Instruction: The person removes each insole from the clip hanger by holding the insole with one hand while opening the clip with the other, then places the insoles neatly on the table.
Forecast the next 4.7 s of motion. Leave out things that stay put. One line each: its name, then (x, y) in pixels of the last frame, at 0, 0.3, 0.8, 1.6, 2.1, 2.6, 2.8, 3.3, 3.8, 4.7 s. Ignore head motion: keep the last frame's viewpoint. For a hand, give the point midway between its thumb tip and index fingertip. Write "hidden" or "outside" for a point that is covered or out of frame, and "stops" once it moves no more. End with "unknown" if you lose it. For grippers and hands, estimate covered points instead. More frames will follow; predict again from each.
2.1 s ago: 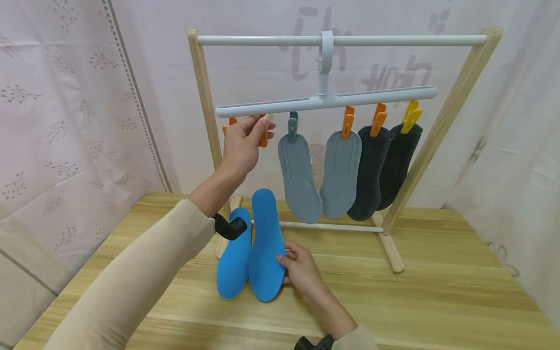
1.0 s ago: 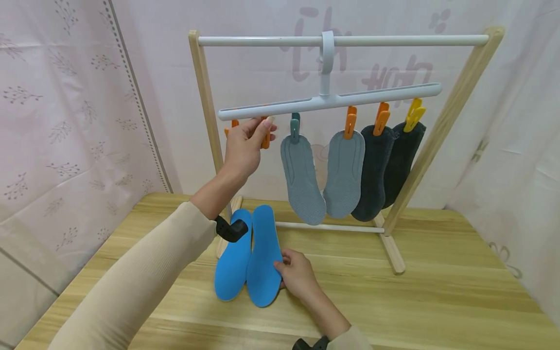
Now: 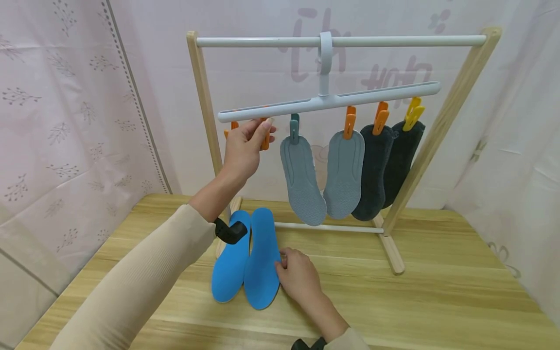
right hand: (288, 258) (288, 256) (284, 232) (317, 188) (327, 190) (324, 194) stops

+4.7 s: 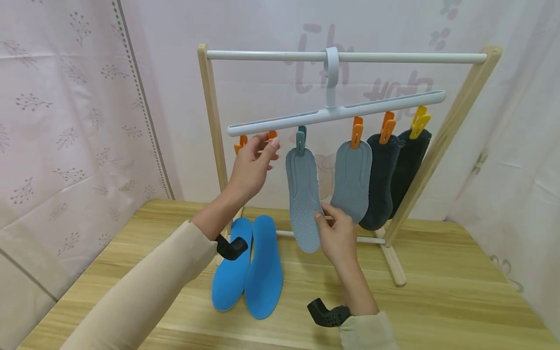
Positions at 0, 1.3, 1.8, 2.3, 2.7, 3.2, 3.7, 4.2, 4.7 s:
gray insole: (304, 199) (301, 199) (300, 200) (300, 200) (298, 200) (299, 199) (296, 199) (289, 199) (282, 200)
white hanger with colored clips: (332, 113) (336, 115) (336, 115) (336, 115) (336, 115) (336, 115) (336, 115) (333, 115) (320, 115)
left hand: (284, 137) (298, 181) (309, 169) (311, 157) (306, 143) (306, 127) (313, 125) (310, 124) (300, 126)
right hand: (327, 208) (321, 208) (320, 209) (319, 208) (319, 208) (320, 208) (319, 208) (311, 209) (304, 211)

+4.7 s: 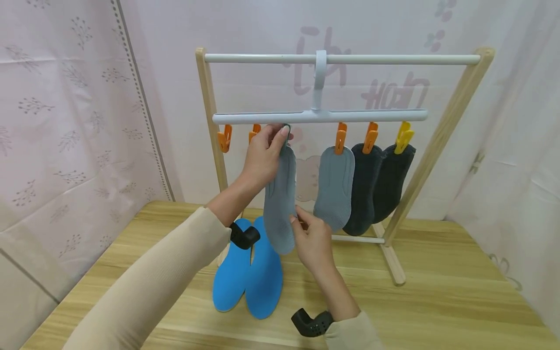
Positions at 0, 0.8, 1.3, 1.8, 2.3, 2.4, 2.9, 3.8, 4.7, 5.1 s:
gray insole: (280, 200) (282, 200) (282, 201) (283, 203) (287, 210) (288, 212) (292, 222) (296, 234) (294, 251) (294, 254)
right hand: (302, 211) (303, 211) (304, 211) (305, 213) (308, 218) (308, 221) (313, 229) (315, 239) (312, 252) (312, 256)

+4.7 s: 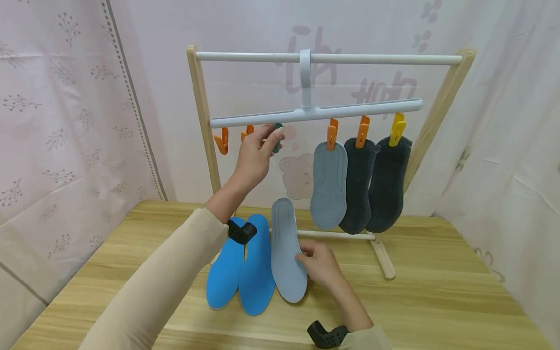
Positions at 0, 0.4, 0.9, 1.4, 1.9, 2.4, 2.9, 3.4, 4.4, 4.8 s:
right hand: (306, 252) (305, 255) (305, 261) (307, 265) (302, 260) (307, 240) (327, 209) (356, 191) (341, 203) (343, 200)

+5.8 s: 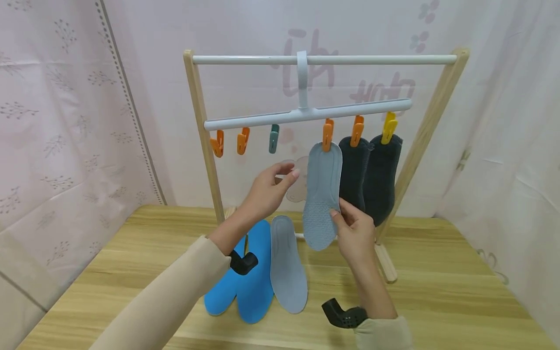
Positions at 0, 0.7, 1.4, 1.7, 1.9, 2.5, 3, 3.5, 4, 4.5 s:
gray insole: (322, 196) (323, 196) (322, 196) (322, 197) (322, 197) (322, 197) (322, 202) (320, 212) (313, 235) (316, 250)
left hand: (306, 169) (332, 131) (343, 124) (344, 124) (345, 124) (345, 125) (345, 127) stops
right hand: (343, 203) (344, 203) (342, 204) (343, 205) (342, 205) (342, 205) (342, 208) (340, 216) (333, 235) (333, 247)

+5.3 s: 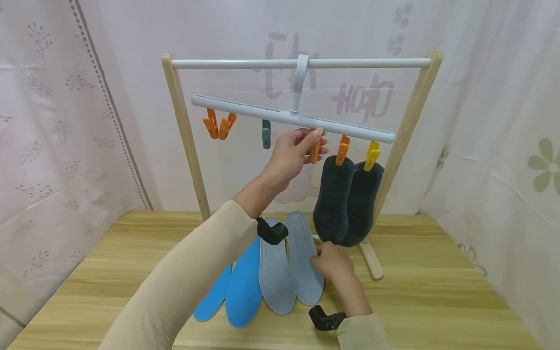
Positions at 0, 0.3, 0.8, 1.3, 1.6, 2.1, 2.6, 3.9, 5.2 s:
left hand: (332, 133) (332, 133) (330, 133) (330, 133) (331, 133) (331, 134) (331, 133) (339, 131) (355, 136)
right hand: (327, 262) (324, 258) (338, 218) (352, 207) (351, 205) (347, 210) stops

